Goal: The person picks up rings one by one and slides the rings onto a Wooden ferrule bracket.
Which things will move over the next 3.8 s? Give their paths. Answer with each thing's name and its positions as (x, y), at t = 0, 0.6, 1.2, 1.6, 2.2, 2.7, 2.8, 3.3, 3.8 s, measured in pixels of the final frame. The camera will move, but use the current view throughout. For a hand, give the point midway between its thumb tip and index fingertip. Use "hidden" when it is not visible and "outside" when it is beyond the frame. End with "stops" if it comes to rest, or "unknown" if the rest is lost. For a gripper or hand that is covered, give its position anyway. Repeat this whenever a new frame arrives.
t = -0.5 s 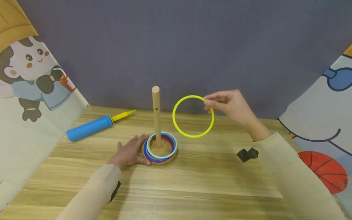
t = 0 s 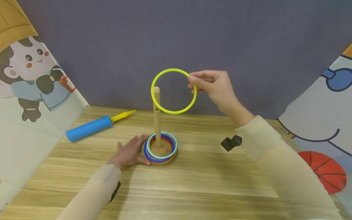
yellow plastic ring: (174, 91) (160, 117) (160, 140) (161, 144) stops
right hand: (190, 78) (175, 107) (172, 131) (172, 135) (171, 134) (171, 137) (171, 136) (180, 136) (195, 136)

